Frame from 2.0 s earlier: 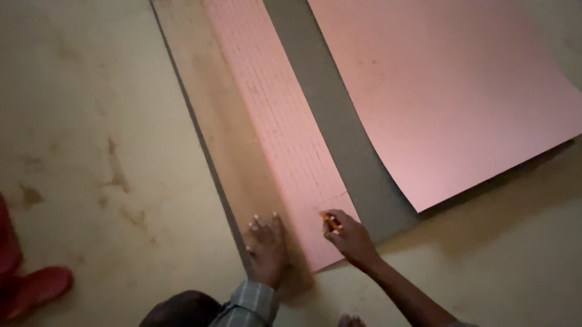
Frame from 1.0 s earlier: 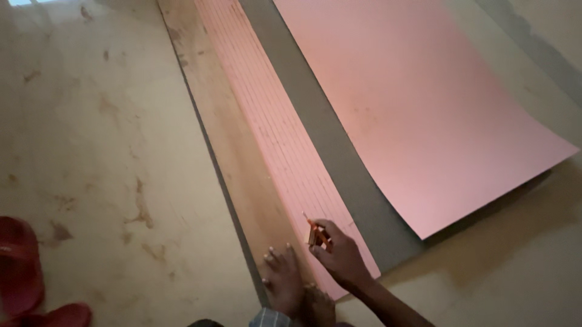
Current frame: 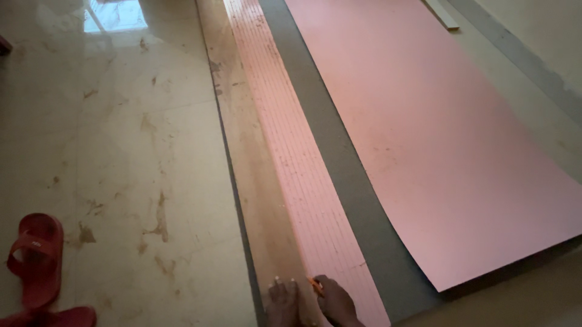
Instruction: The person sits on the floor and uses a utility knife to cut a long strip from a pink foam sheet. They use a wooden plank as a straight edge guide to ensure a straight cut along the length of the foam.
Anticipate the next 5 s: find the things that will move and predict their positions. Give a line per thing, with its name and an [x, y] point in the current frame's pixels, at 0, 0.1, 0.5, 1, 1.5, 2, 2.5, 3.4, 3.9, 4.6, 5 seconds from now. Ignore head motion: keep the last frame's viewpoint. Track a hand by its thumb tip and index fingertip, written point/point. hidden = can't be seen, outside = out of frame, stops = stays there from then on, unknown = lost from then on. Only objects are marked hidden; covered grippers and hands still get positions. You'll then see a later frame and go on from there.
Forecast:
orange utility knife: [316, 285] [312, 286] [309, 285] [317, 270] [327, 229] [335, 158] [254, 122] [245, 129] [244, 128] [241, 81] [240, 80]
left hand: [299, 301]/[292, 278] [294, 299]/[290, 283] [303, 278]/[302, 284] [286, 268]/[279, 262] [273, 203]/[258, 189] [272, 202]/[258, 187] [274, 209]/[259, 194] [235, 135]/[229, 123] [238, 74]/[228, 64] [233, 78]/[227, 72] [233, 78]/[226, 73]
right hand: [319, 295]/[317, 279] [317, 297]/[314, 282] [305, 290]/[308, 280] [313, 279]/[319, 266] [327, 239]/[333, 228] [328, 171]/[339, 152] [250, 139]/[251, 122] [243, 141]/[244, 127] [243, 136]/[243, 123] [239, 90]/[237, 79] [238, 88]/[236, 79]

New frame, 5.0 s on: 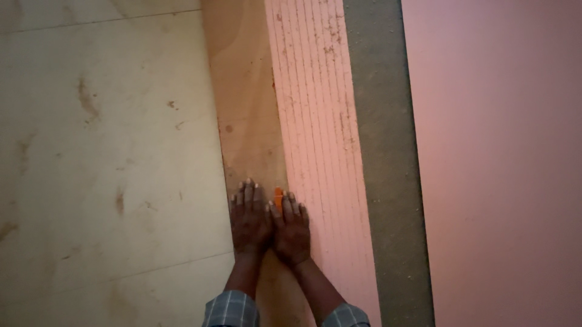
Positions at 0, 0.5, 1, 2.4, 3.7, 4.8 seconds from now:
orange utility knife: [278, 200] [299, 308] [292, 313] outside outside outside
left hand: [266, 203]/[255, 185] [271, 209]/[256, 184] [274, 209]/[262, 185] outside outside outside
right hand: [273, 223]/[273, 202] [288, 286]/[290, 264] outside/[294, 307] outside outside outside

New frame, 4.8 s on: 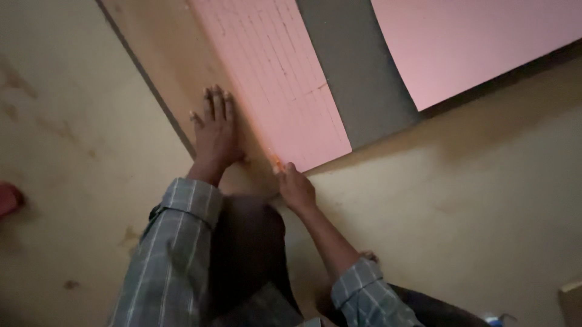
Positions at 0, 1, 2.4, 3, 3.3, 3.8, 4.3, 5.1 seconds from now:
orange utility knife: [279, 166] [273, 150] [254, 104] [296, 191] [307, 177] [292, 169] [269, 148] [264, 134]
left hand: [247, 162]/[224, 95] [261, 160]/[242, 135] stops
right hand: [278, 173]/[287, 173] [280, 154]/[280, 161] [260, 111]/[267, 123] [298, 202]/[304, 207] [311, 182]/[310, 192] [300, 175]/[294, 185] [273, 149]/[277, 162] [267, 139]/[275, 151]

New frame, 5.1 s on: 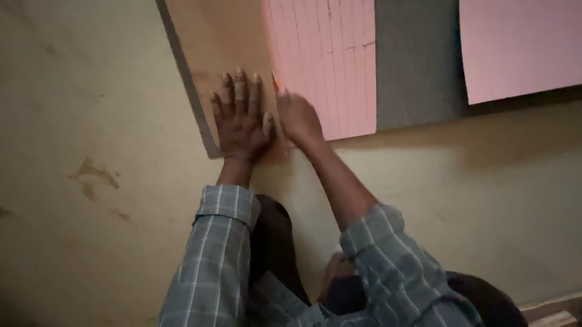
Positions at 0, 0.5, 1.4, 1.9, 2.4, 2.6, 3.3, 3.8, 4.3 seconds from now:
orange utility knife: [277, 85] [291, 114] [294, 123] [283, 102] [287, 141] [291, 153] [287, 148] [287, 147] [292, 154]
right hand: [281, 91]/[284, 110] [297, 120]/[298, 135] [299, 127]/[298, 133] [287, 108]/[290, 122] [293, 148]/[294, 160] [292, 160]/[294, 171] [291, 155]/[292, 158] [288, 154]/[291, 164] [294, 159]/[296, 168]

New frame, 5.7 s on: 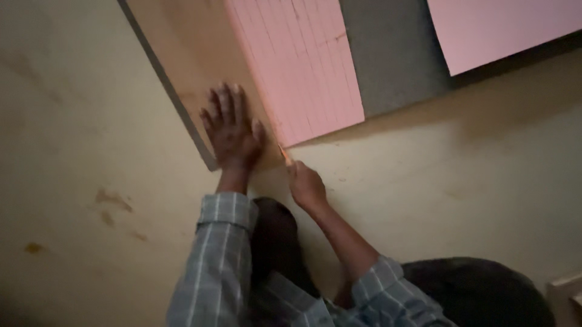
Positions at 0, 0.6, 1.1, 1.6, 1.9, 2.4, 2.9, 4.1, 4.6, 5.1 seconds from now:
orange utility knife: [286, 156] [287, 159] [285, 154] [266, 52] [252, 33] [257, 27] [259, 37] outside outside outside
left hand: [256, 122]/[235, 87] [256, 121]/[238, 87] [257, 118]/[237, 85] [259, 121]/[238, 88] [260, 124]/[238, 92] [261, 123]/[238, 92] [196, 41]/outside outside outside outside
right hand: [290, 163]/[293, 169] [292, 168]/[295, 175] [291, 162]/[294, 170] [250, 81]/[271, 72] [233, 68]/[263, 50] [236, 69]/[270, 47] [240, 72]/[269, 52] outside outside outside

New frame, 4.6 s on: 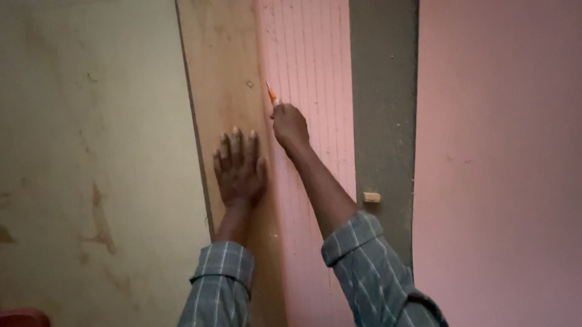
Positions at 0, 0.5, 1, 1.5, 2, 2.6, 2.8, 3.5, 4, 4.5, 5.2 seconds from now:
orange utility knife: [273, 96] [269, 83] [276, 149] [285, 257] [300, 305] [281, 118] [270, 102] [273, 121] [288, 266] outside [283, 155]
right hand: [278, 99]/[274, 117] [271, 83]/[271, 105] [275, 157]/[275, 171] [289, 271]/[288, 281] [306, 312]/[300, 324] [287, 120]/[281, 139] [277, 103]/[272, 123] [277, 125]/[277, 141] [291, 277]/[291, 288] outside [290, 162]/[285, 177]

